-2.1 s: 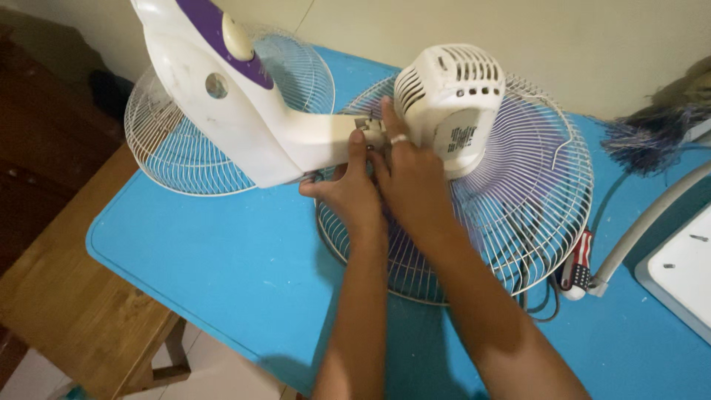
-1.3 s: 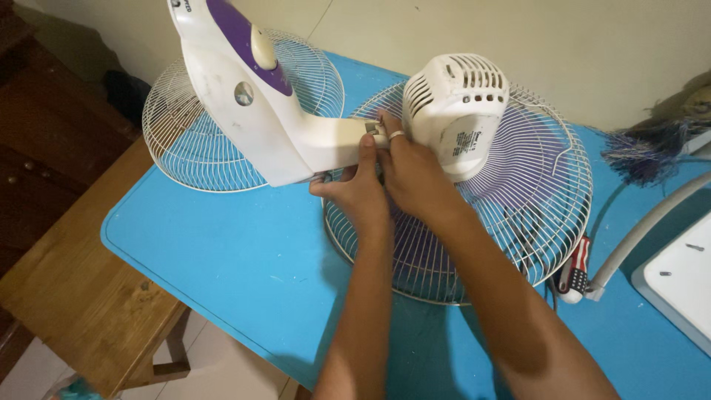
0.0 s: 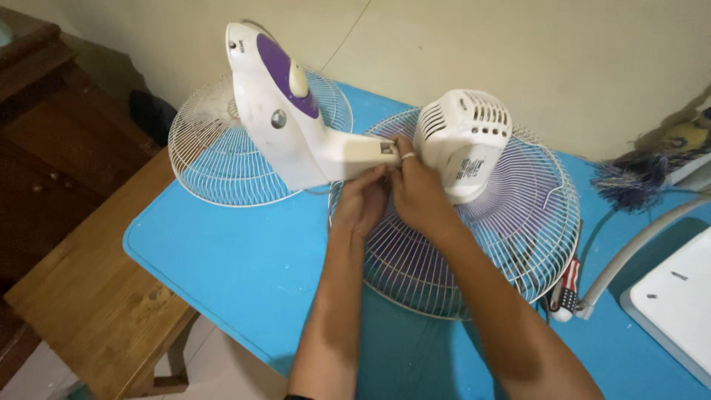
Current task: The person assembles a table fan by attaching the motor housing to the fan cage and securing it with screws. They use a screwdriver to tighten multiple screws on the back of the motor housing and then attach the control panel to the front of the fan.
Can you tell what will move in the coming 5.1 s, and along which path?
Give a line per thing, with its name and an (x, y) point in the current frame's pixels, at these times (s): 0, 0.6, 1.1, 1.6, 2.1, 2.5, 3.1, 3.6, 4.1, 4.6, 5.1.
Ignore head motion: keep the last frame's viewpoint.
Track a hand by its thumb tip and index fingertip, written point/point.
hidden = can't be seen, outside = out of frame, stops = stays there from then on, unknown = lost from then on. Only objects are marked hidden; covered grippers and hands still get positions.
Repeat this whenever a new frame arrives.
white and purple table fan: (398, 151) (397, 151) (397, 150) (430, 181) (496, 212) (500, 219) (487, 224) (492, 228) (497, 239) (494, 221) (483, 245)
left hand: (380, 168)/(384, 151) (372, 168)/(379, 151) (378, 163)/(386, 148) (432, 206)/(425, 186) (490, 249)/(476, 216) (519, 279)/(481, 224) (518, 286)/(468, 227) (504, 306)/(496, 275) (494, 296)/(496, 281) outside (518, 309)/(511, 297)
right hand: (394, 168)/(399, 137) (391, 167)/(396, 137) (390, 163)/(396, 131) (439, 204)/(428, 174) (505, 233)/(502, 208) (524, 262)/(534, 234) (500, 273)/(504, 257) (492, 269)/(488, 282) (489, 278)/(490, 280) (532, 276)/(521, 257) (532, 236)/(505, 237)

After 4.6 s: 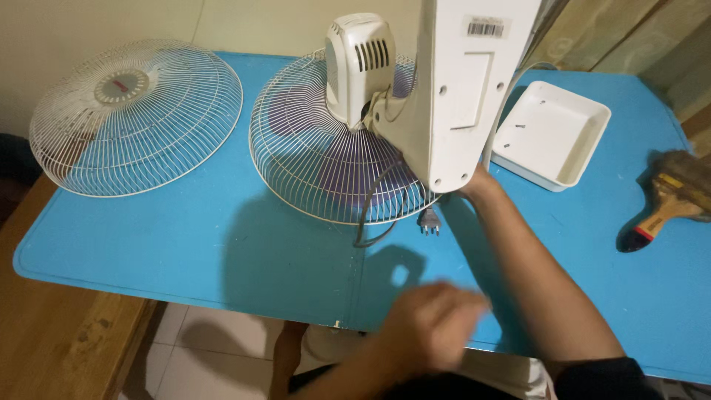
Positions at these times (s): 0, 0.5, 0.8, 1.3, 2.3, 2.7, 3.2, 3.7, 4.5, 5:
left hand: (463, 295)/(465, 292) (413, 140)/(406, 134) (384, 125)/(381, 120) (374, 121)/(368, 119) (375, 119)/(371, 109) stops
right hand: (425, 144)/(416, 137) (415, 109)/(398, 122) (402, 110)/(403, 107) (389, 116)/(399, 112) stops

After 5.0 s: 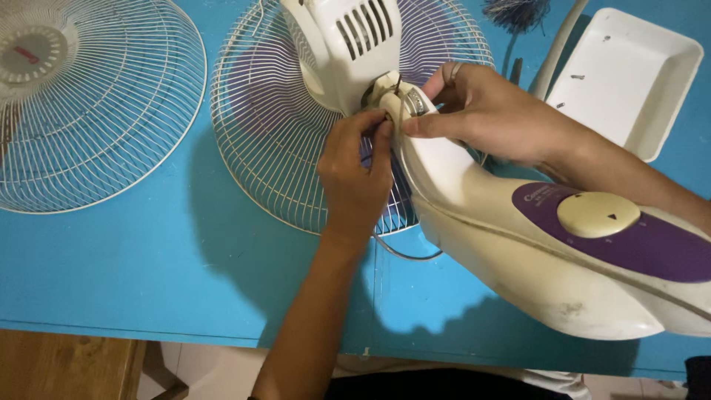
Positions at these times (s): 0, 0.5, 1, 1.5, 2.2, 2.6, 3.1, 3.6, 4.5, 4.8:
small metal nut: (388, 117) (387, 117) (384, 117) (385, 116) (384, 115) (383, 115) (382, 117) (380, 117) (376, 156) (376, 156)
left hand: (385, 123)/(379, 112) (384, 126)/(379, 111) (388, 124)/(373, 109) (383, 123)/(375, 112) (383, 114)/(380, 119) (381, 123)/(374, 115) (379, 126)/(372, 111) (371, 123)/(367, 120) (346, 129)/(345, 129) (374, 169)/(374, 145)

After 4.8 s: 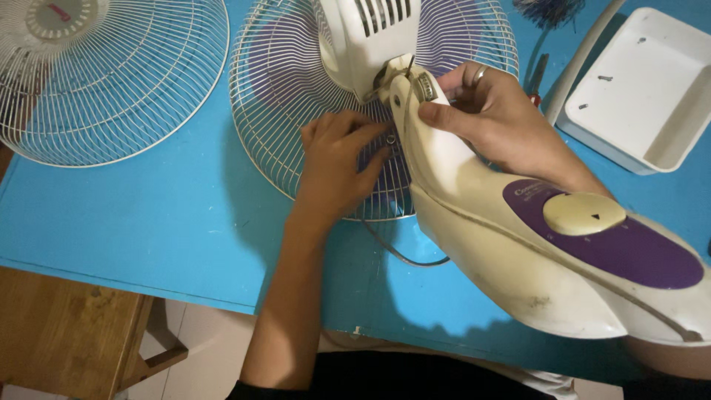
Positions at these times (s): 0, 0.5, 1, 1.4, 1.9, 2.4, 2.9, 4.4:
small metal nut: (390, 139) (387, 96) hidden hidden hidden (334, 310) hidden (406, 98)
left hand: (387, 151)/(388, 128) (382, 108)/(378, 87) (395, 107)/(389, 83) (394, 112)/(390, 93) (370, 111)/(369, 94) (322, 205)/(323, 182) (340, 292)/(326, 246) (401, 107)/(393, 91)

